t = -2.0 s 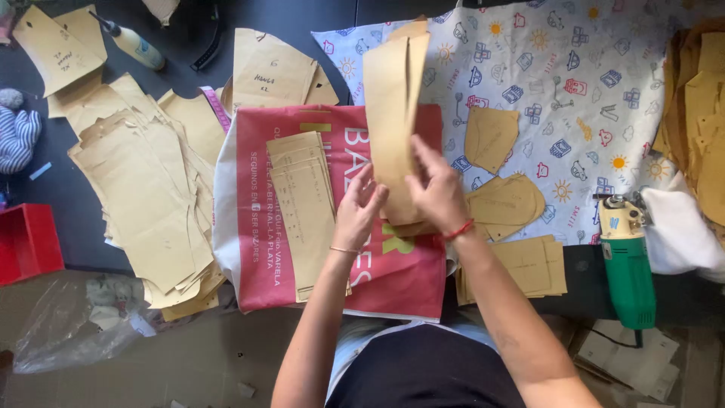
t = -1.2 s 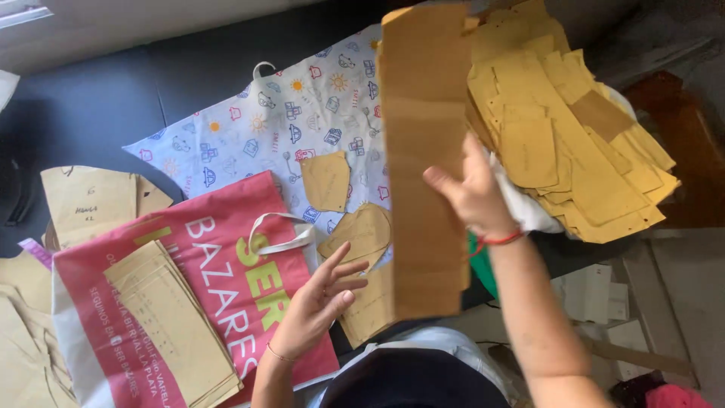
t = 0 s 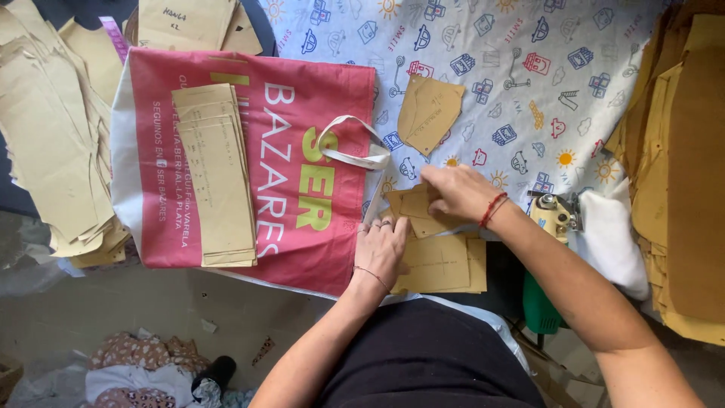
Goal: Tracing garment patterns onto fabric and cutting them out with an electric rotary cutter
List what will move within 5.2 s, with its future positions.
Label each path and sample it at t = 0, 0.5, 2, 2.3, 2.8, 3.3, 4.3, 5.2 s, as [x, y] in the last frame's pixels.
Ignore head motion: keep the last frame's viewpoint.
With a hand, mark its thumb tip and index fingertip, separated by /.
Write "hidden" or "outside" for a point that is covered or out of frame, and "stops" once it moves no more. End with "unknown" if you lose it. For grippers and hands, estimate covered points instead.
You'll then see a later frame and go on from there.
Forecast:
bunch of long brown pattern strips: [700, 187] [700, 187] [700, 187] [700, 187] [700, 187] [700, 187] outside [456, 278]
large stack of mustard paper patterns: [683, 181] [683, 181] [683, 181] [683, 181] [683, 181] outside outside [486, 218]
bunch of small rounded pattern pieces: [421, 209] [429, 118] [107, 161] outside outside stops
small shield-shaped pattern piece: [429, 113] [398, 98] hidden hidden hidden hidden hidden hidden
stack of short rectangular pattern pieces: [439, 264] [454, 278] [29, 142] outside hidden hidden hidden hidden
stack of narrow cream pattern strips: [216, 176] [216, 176] [95, 171] outside outside stops
pink printed tote bag: [249, 170] [249, 170] [249, 170] [249, 170] [249, 170] [249, 170] [247, 172] [224, 232]
left hand: [407, 271]/[402, 232] [420, 273]/[430, 255] [70, 193]/[63, 192] outside [276, 219]/[276, 201] [363, 239]/[349, 204] [370, 190]/[357, 153] [221, 178]/[250, 209]
right hand: [432, 212]/[427, 186] [417, 119]/[441, 80] [197, 191]/[205, 151] [269, 189]/[273, 167] [327, 210]/[324, 196] outside outside [584, 292]/[596, 261]

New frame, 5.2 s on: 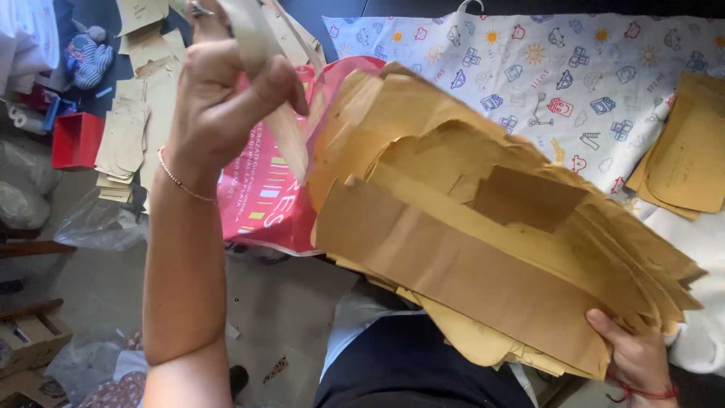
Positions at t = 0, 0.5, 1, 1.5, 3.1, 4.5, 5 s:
bunch of long brown pattern strips: [459, 270] [473, 211] [441, 203] [493, 205] outside hidden hidden
large stack of mustard paper patterns: [493, 221] [499, 192] [474, 179] [503, 173] outside hidden hidden
pink printed tote bag: [278, 170] [313, 152] [341, 158] [338, 157] [262, 373] outside outside
small stack of rounded mustard patterns: [685, 145] [685, 145] [685, 145] [713, 135] outside hidden hidden
left hand: [295, 61]/[303, 107] [507, 352]/[449, 325] [600, 380]/[543, 348] [402, 184]/[417, 186] outside outside outside/[300, 396]
right hand: [591, 313]/[606, 284] [547, 243]/[544, 216] [516, 222]/[509, 207] [680, 178]/outside [297, 331]/[310, 341] outside [437, 393]/[428, 369]

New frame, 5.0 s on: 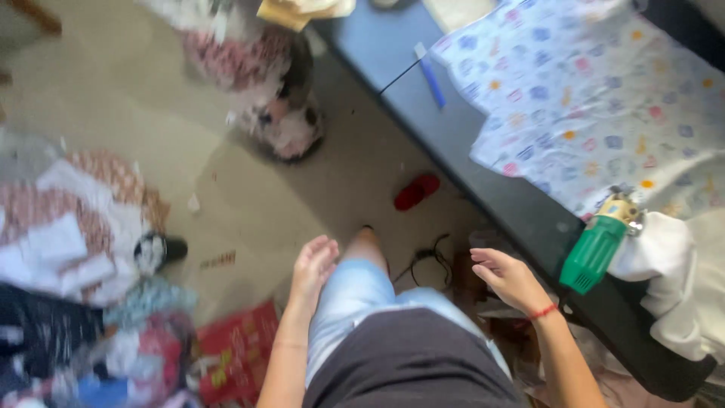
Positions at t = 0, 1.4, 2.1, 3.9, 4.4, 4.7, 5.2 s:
green electric rotary cutter: [599, 241] [588, 228] [381, 19] [389, 37] stops
white fabric with colourful print: [600, 125] [600, 125] [600, 125] [612, 176] [629, 156] [629, 153] [619, 148]
left hand: [329, 249]/[326, 238] [404, 138]/[408, 130] outside [473, 66]/[456, 49] [495, 40]/[488, 43] [502, 32]/[488, 34] [589, 44]/[562, 46]
right hand: [477, 269]/[471, 252] [567, 227]/[607, 224] [376, 31]/outside unknown

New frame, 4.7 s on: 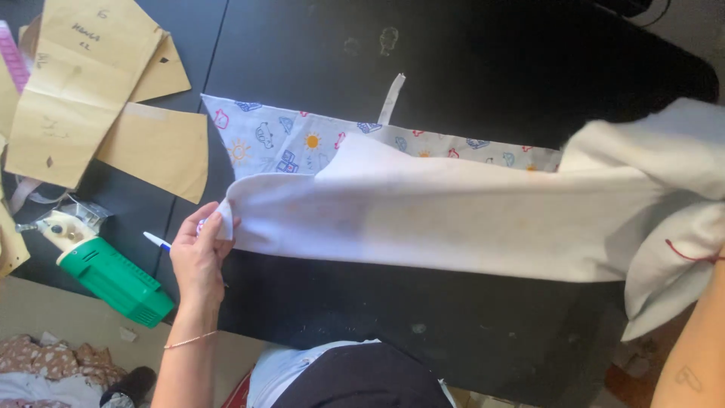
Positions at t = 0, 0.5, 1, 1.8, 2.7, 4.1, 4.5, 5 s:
white fabric with colourful print: [464, 210] [453, 204] [455, 204] [342, 184] stops
narrow printed fabric scrap: [392, 99] [392, 99] [392, 99] [392, 99] [354, 64] [261, 20] stops
blue and white pen: [159, 241] [159, 241] [159, 241] [159, 241] [159, 241] [159, 241] [168, 252] outside
left hand: [221, 214]/[215, 204] [340, 161]/[315, 166] [332, 150]/[345, 135] [353, 244]/[341, 205] [355, 38]/[344, 39] [24, 341]/[12, 330] outside outside

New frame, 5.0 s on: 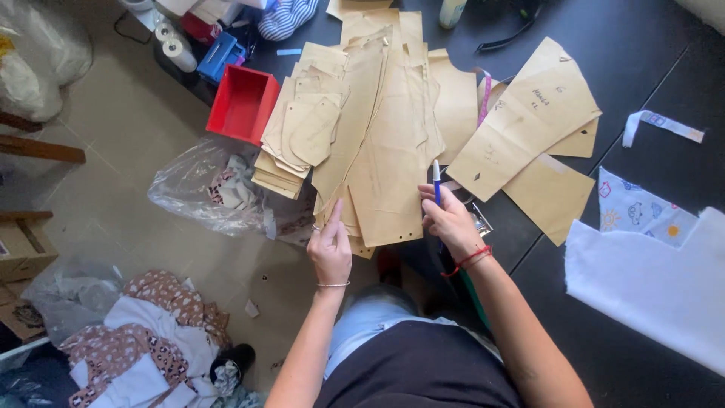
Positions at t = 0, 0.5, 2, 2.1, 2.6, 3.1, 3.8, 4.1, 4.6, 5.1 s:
blue and white pen: [437, 187] [393, 187] [469, 152] [503, 163] [693, 325] outside outside outside outside outside
long mustard trouser-leg pattern: hidden hidden [409, 118] [438, 124] [609, 243] outside outside outside outside outside
pile of large cream paper patterns: [360, 130] [353, 126] [339, 124] [351, 125] [369, 148] stops
left hand: [337, 224]/[338, 205] [321, 210]/[321, 197] [320, 204]/[311, 200] [333, 207]/[327, 201] [459, 255]/[453, 249] outside/[661, 268] [640, 291]/[616, 275] [644, 290]/[620, 277] [650, 290]/[629, 276] [658, 287]/[646, 275]
right hand: [424, 202]/[421, 190] [384, 198]/[376, 187] [459, 164]/[464, 154] [492, 172]/[494, 164] [705, 283]/[687, 284] outside outside outside outside outside

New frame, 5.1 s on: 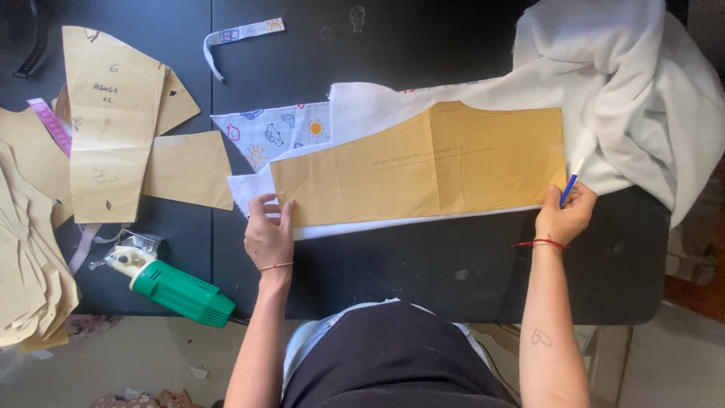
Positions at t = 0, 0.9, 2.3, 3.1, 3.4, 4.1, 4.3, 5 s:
blue and white pen: [570, 187] [572, 189] [472, 101] [554, 179] [567, 201] [582, 205] stops
left hand: [292, 201]/[273, 198] [290, 199]/[272, 198] [431, 195]/[431, 160] [365, 203]/[341, 168] [351, 206]/[325, 172] [306, 205]/[279, 192] [294, 187]/[283, 191] [295, 179]/[284, 183]
right hand: [555, 186]/[573, 183] [554, 196]/[571, 192] [460, 96]/[468, 95] [542, 172]/[551, 153] [555, 192]/[559, 176] [552, 193]/[573, 190] [552, 195]/[576, 196] [559, 194]/[576, 197]

